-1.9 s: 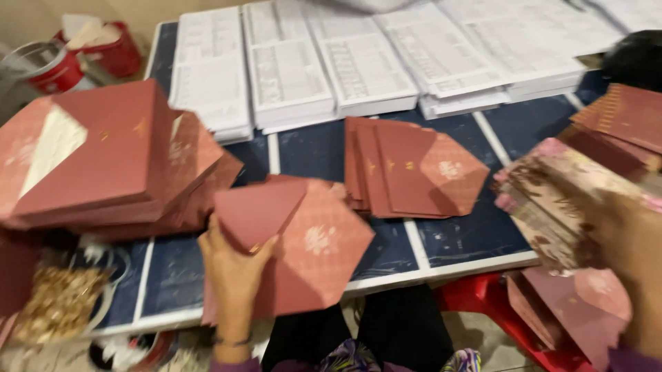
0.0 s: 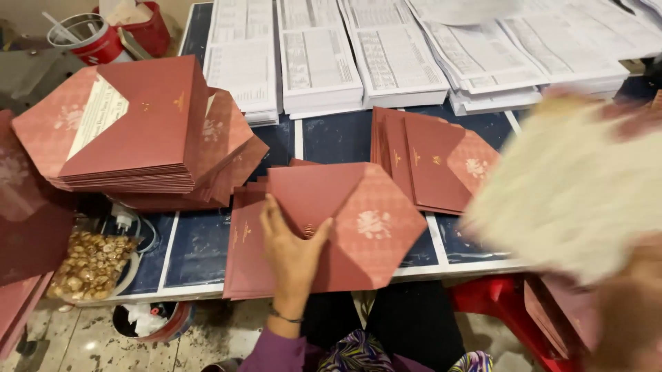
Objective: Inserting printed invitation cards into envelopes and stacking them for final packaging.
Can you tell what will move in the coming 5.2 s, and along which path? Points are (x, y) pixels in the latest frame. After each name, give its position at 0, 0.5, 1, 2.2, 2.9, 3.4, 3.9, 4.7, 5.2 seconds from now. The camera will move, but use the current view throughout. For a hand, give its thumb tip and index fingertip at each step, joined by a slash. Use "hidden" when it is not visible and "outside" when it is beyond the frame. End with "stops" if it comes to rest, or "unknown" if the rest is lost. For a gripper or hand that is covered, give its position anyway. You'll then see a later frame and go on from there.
maroon envelope with floral flap: (341, 225) (352, 232) (381, 246) (294, 241) hidden hidden hidden (275, 245) hidden
floral printed invitation card: (569, 186) (427, 238) (390, 244) (303, 241) hidden hidden hidden hidden hidden
maroon envelope with floral flap: (455, 165) (455, 165) (455, 165) (461, 170) (316, 250) (308, 251) (315, 236) (365, 241) (309, 237)
floral printed invitation card: hidden (583, 198) (583, 198) (583, 198) (587, 197) (588, 197) (589, 196) (414, 248) (315, 232)
left hand: (330, 220)/(266, 195) (343, 228)/(281, 195) (366, 242)/(312, 210) (303, 233)/(295, 217) (267, 240)/(264, 223) (304, 243)/(254, 204) (304, 232)/(239, 204) (360, 241)/(303, 206) (296, 226)/(245, 198)
right hand: (552, 266)/(653, 240) (466, 248)/(477, 220) (404, 258)/(405, 258) (451, 228)/(457, 205) (559, 218)/(600, 190) unknown

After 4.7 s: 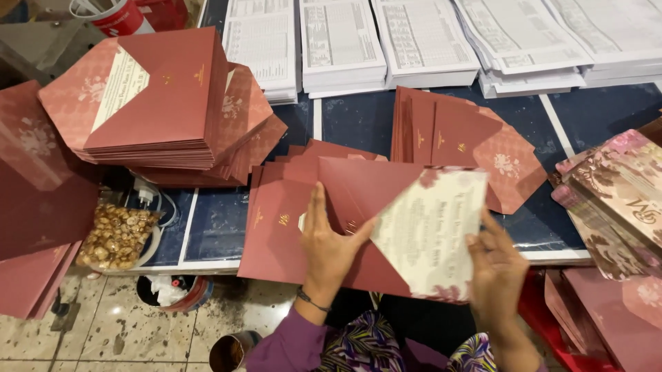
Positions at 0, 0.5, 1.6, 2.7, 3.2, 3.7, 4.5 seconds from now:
maroon envelope with floral flap: (383, 224) (324, 218) hidden hidden hidden hidden hidden
floral printed invitation card: (432, 234) (330, 213) hidden hidden hidden hidden hidden
maroon envelope with floral flap: (486, 151) (486, 151) (325, 238) (312, 217) (322, 218) (323, 214) (346, 211)
maroon envelope with floral flap: hidden hidden (458, 180) (483, 126) (493, 122) stops
floral printed invitation card: (623, 191) (623, 191) (623, 191) (623, 191) outside outside outside
left hand: (376, 225)/(319, 187) (311, 207)/(261, 177) (323, 225)/(274, 182) (288, 213)/(235, 184) (298, 211)/(248, 183) (295, 209)/(251, 182) (323, 206)/(266, 176)
right hand: (466, 241)/(475, 219) (453, 209)/(469, 175) (619, 209)/outside (487, 192)/(487, 170) (604, 228)/(644, 239) (603, 228)/(628, 223) outside

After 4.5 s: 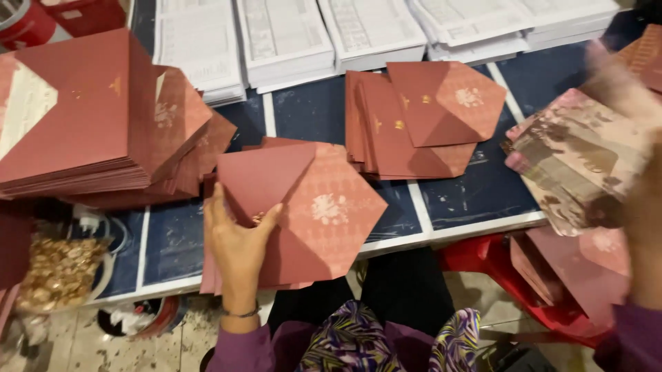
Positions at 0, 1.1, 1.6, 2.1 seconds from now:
maroon envelope with floral flap: (300, 212) (280, 212) (285, 215) (319, 208)
floral printed invitation card: (626, 98) (604, 143) (599, 147) (444, 188)
left hand: (279, 208)/(214, 185) (262, 211)/(205, 188) (268, 212)/(211, 188) (310, 203)/(247, 179)
right hand: (636, 163)/(661, 137) (571, 172)/(585, 171) (660, 151)/(642, 147) (478, 214)/(515, 188)

